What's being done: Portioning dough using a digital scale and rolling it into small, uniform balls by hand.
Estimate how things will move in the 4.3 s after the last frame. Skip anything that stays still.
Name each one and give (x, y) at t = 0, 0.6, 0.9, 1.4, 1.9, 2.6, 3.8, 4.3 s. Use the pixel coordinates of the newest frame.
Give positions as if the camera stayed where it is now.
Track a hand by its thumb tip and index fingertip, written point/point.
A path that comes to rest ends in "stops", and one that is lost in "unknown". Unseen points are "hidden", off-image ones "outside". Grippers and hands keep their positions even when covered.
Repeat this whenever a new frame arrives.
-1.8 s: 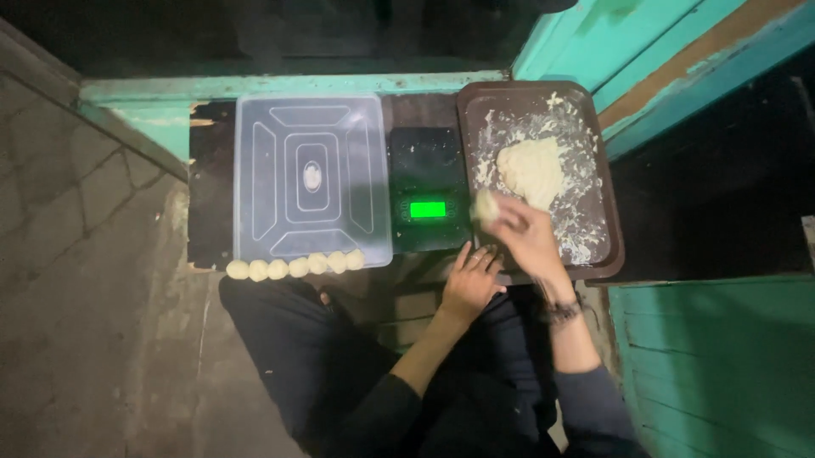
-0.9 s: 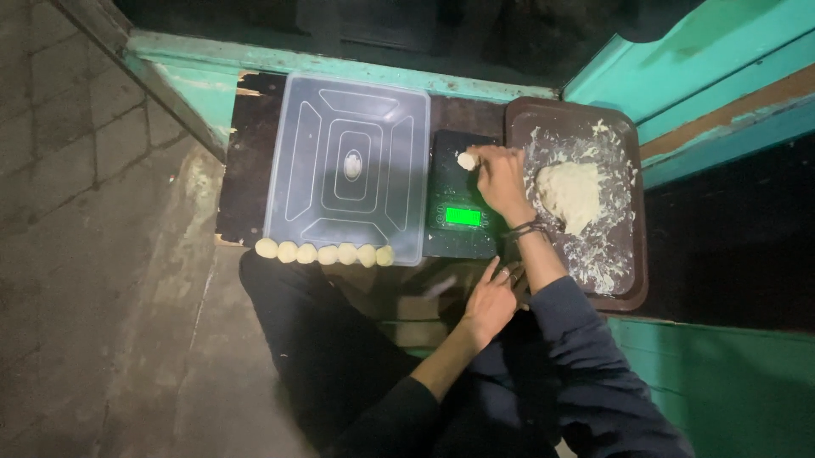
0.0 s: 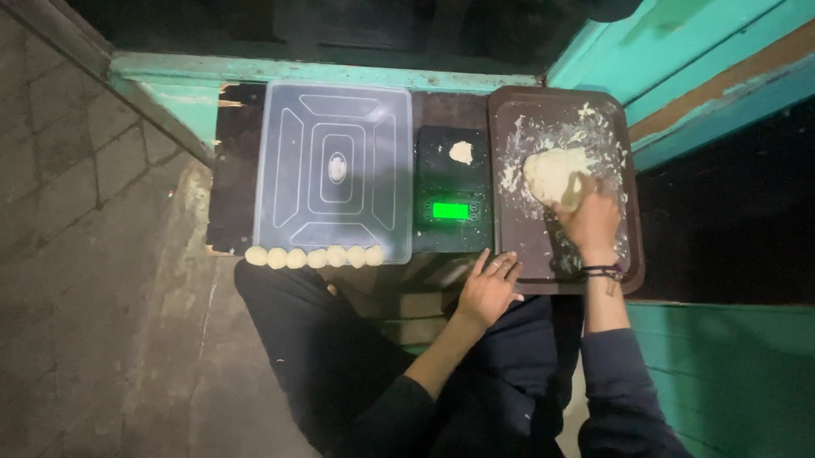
left hand: (522, 298)/(519, 263) (518, 296)/(517, 263) (518, 295)/(518, 262) (507, 292)/(506, 277) (516, 297)/(512, 268) (517, 298)/(517, 262) (501, 295)/(498, 286) (515, 298)/(513, 263)
right hand: (552, 199)/(578, 182) (548, 218)/(552, 210) (527, 229)/(523, 214) (474, 156)/(481, 129) (508, 140)/(500, 127) (556, 217)/(563, 209) (467, 154)/(466, 154) (552, 207)/(576, 191)

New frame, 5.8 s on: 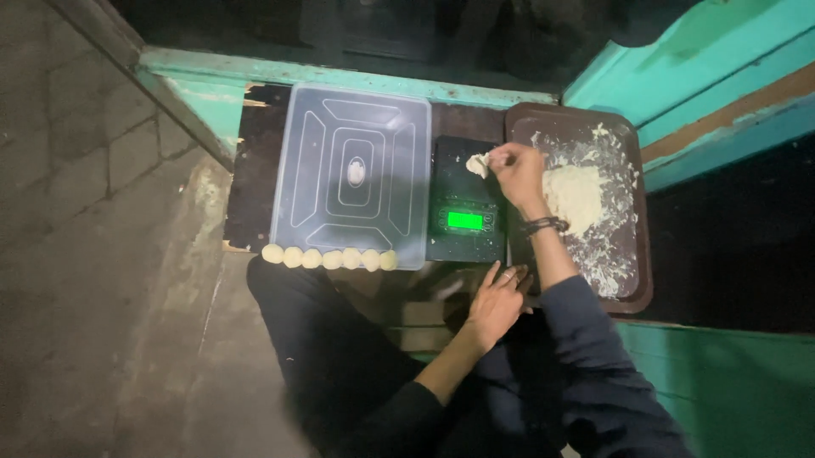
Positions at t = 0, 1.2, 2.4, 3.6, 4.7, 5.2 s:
right hand: (495, 162)/(490, 157) (567, 232)/(588, 224) (591, 229)/(593, 229) (489, 165)/(489, 164) (555, 154)/(546, 165) (500, 184)/(495, 176)

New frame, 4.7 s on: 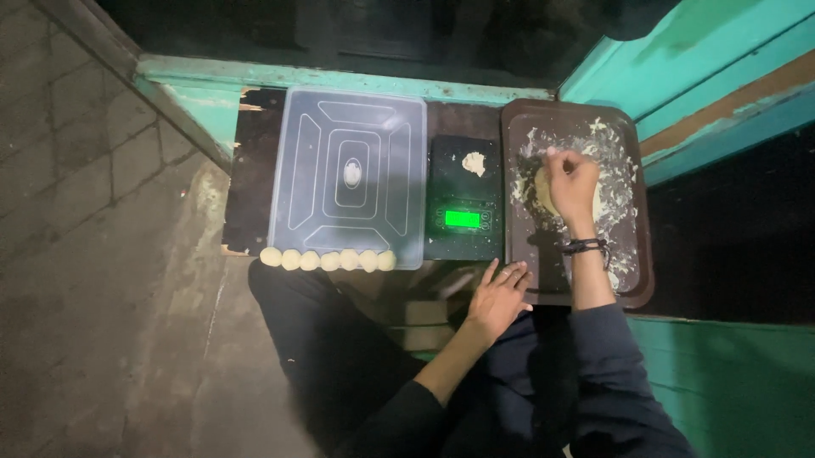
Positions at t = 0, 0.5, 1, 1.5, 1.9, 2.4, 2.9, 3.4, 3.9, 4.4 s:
small dough portion: (474, 163) (474, 163) (474, 163) (474, 163) (474, 163) (474, 163) (474, 163) (467, 162) (463, 235) hidden
left hand: (531, 308)/(529, 273) (528, 305)/(526, 282) (511, 298)/(506, 292) (511, 304)/(510, 296) (527, 309)/(527, 275) (531, 309)/(530, 274) (529, 308)/(530, 275) (509, 307)/(523, 292) (448, 240)/(472, 231) (398, 267)/(433, 249)
right hand: (554, 152)/(545, 163) (499, 184)/(494, 176) (483, 181)/(484, 178) (483, 183)/(490, 186) (527, 169)/(517, 171) (578, 194)/(574, 197) (533, 176)/(532, 171) (471, 172)/(474, 162) (477, 245)/(460, 213) (434, 360)/(423, 322)

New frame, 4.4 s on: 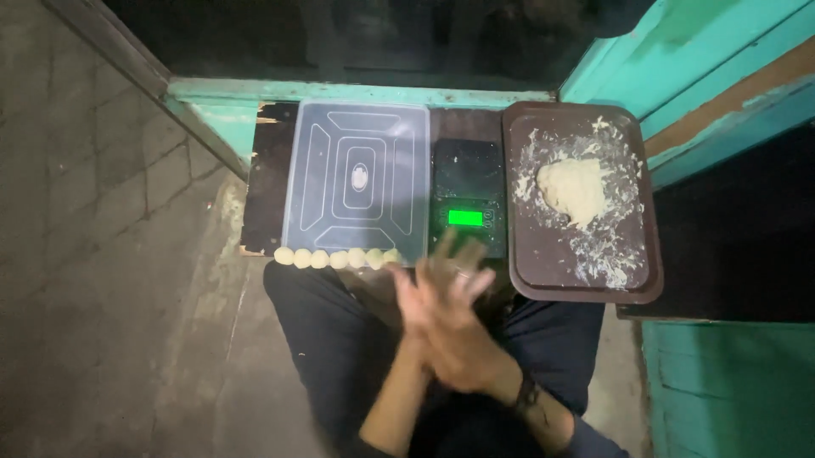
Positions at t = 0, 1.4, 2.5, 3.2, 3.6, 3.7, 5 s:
small dough portion: hidden hidden (460, 168) (463, 170) (402, 255) (403, 257) (409, 257)
left hand: (395, 259)/(427, 240) (391, 286)/(444, 264) (428, 296)/(448, 297) (428, 296)/(444, 300) (431, 299)/(441, 300) (431, 300)/(440, 301) (536, 303)/(536, 271)
right hand: (427, 344)/(417, 308) (407, 365)/(391, 298) (501, 130)/(503, 125) (462, 183)/(463, 166) (406, 259)/(401, 240) (406, 266)/(402, 249) (567, 222)/(574, 221)

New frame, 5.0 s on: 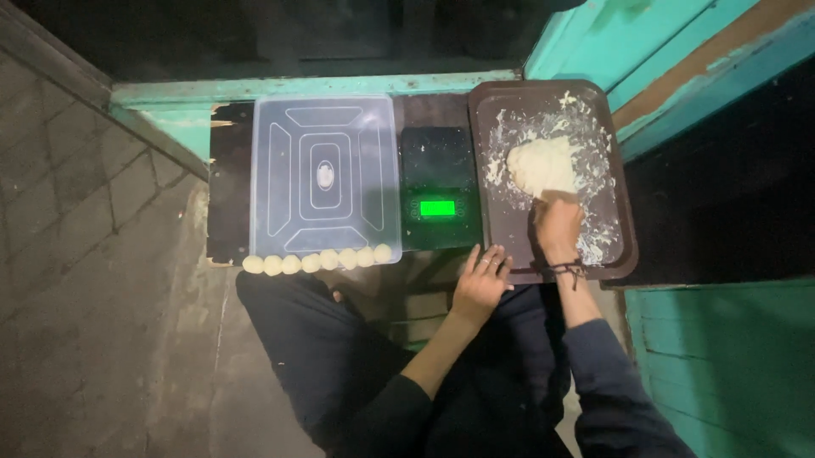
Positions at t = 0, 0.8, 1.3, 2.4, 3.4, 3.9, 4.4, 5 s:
small dough portion: hidden (460, 163) (431, 162) stops
left hand: (512, 290)/(510, 259) (507, 288)/(501, 268) (496, 283)/(491, 271) (509, 290)/(505, 259) (499, 285)/(494, 272) (509, 286)/(505, 257) stops
right hand: (540, 205)/(547, 203) (470, 166)/(467, 143) (435, 146)/(436, 145) (521, 220)/(523, 214) (440, 156)/(437, 152) (524, 197)/(532, 179) (539, 205)/(538, 191) (530, 211)/(529, 207)

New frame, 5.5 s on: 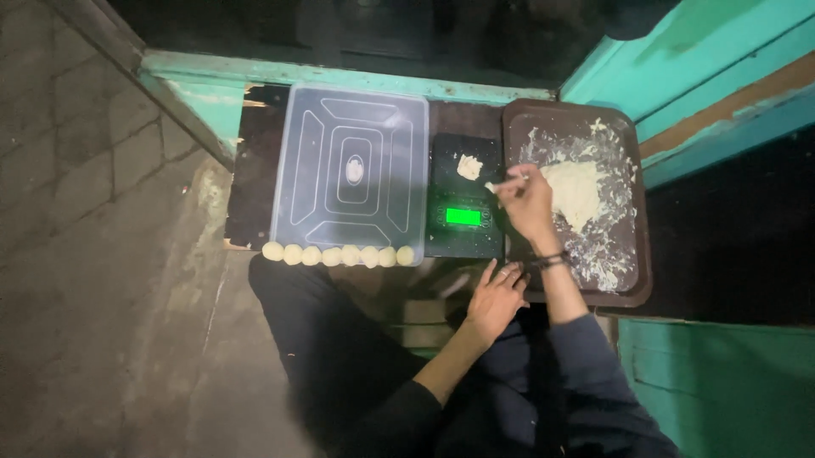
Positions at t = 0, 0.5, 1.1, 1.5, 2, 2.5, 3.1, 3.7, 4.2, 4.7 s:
small dough portion: (470, 167) (470, 167) (470, 167) (470, 167) (470, 167) (457, 166) (441, 231) (447, 285) hidden hidden
left hand: (529, 304)/(523, 280) (512, 291)/(510, 289) (526, 303)/(525, 273) (529, 305)/(528, 274) (527, 304)/(529, 274) (525, 318)/(513, 292) (409, 244)/(428, 229) (438, 256)/(451, 233) (412, 265)/(447, 234) (468, 310)/(489, 267)
right hand: (508, 188)/(508, 174) (475, 173)/(472, 169) (549, 206)/(574, 188) (570, 231)/(581, 220) (572, 229)/(575, 225) (461, 180)/(464, 158) (447, 237)/(447, 220) (540, 250)/(518, 233) (426, 355)/(415, 295) (534, 318)/(527, 247)

